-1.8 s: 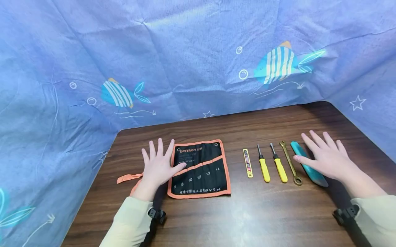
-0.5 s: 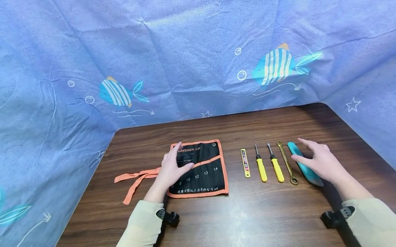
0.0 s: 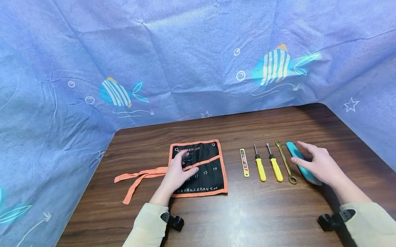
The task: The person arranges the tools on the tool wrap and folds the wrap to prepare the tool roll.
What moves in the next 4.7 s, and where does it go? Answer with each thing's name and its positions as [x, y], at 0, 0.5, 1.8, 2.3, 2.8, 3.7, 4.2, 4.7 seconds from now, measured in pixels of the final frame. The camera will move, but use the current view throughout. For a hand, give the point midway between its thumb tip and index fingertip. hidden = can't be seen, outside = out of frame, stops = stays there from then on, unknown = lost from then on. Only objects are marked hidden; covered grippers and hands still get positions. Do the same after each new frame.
left hand: [192, 159] [196, 164] [199, 173] [194, 176] [192, 175] [203, 176] [197, 178] [193, 176]

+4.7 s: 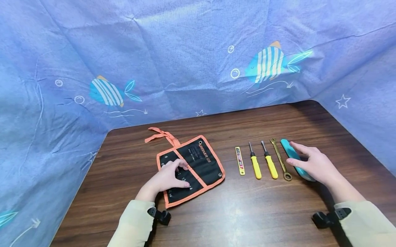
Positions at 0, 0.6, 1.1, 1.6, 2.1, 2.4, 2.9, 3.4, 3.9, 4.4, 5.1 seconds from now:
teal sheathed knife: [298, 160] [298, 160] [298, 160] [298, 159] [299, 158] [301, 155] [288, 151] [268, 153] [248, 161] [236, 175] [223, 183]
left hand: [189, 175] [187, 176] [191, 176] [191, 179] [191, 182] [189, 183] [192, 186] [197, 191] stops
right hand: [291, 151] [291, 151] [295, 155] [299, 158] [301, 161] [304, 158] [292, 153] [272, 155] [252, 164] [240, 177] [226, 185]

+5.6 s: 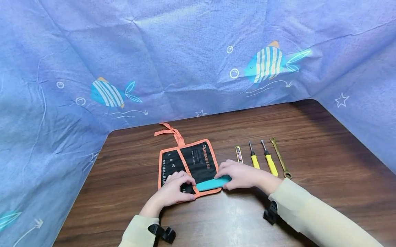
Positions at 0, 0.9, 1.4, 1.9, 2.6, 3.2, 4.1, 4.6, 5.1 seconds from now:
teal sheathed knife: [215, 184] [207, 187] [208, 188] [202, 187] [195, 189] [190, 189] stops
right hand: [219, 185] [209, 190] [226, 186] [221, 186] [210, 188] [203, 190] [204, 189] [216, 179] [240, 165]

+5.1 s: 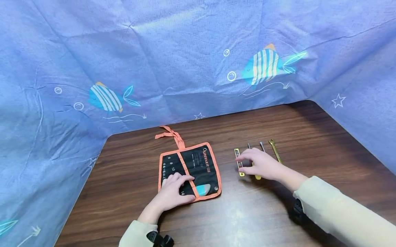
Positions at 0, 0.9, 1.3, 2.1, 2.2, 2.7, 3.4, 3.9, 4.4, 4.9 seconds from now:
gold combination wrench: [278, 159] [278, 159] [278, 159] [280, 159] [280, 158] [279, 157] [276, 160] [278, 159] [284, 155] [285, 154]
right hand: [238, 167] [274, 161] [282, 164] [287, 170] [287, 170] [290, 169] [290, 166] [294, 163] [299, 162] [299, 162]

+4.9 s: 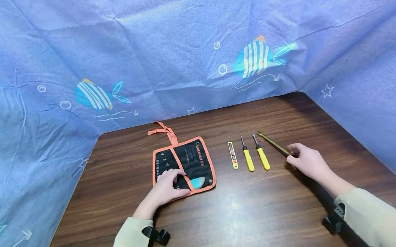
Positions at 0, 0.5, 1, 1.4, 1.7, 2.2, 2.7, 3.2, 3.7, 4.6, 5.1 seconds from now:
gold combination wrench: [277, 145] [278, 145] [279, 143] [280, 143] [281, 143] [271, 140] [252, 143] [228, 153] [215, 164] [202, 171] [195, 172]
right hand: [291, 153] [286, 150] [287, 148] [288, 149] [290, 147] [279, 144] [260, 146] [236, 155] [222, 165] [209, 170] [200, 172]

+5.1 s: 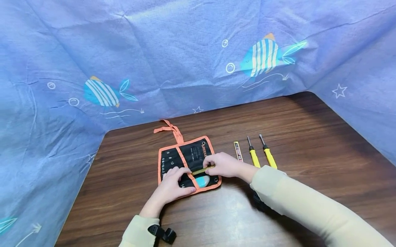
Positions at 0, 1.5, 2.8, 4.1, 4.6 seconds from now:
gold combination wrench: [200, 171] [199, 172] [186, 175] stops
left hand: [194, 182] [193, 181] [194, 182] [191, 176] [191, 173]
right hand: [205, 172] [219, 168] [204, 172] [208, 168] [230, 158]

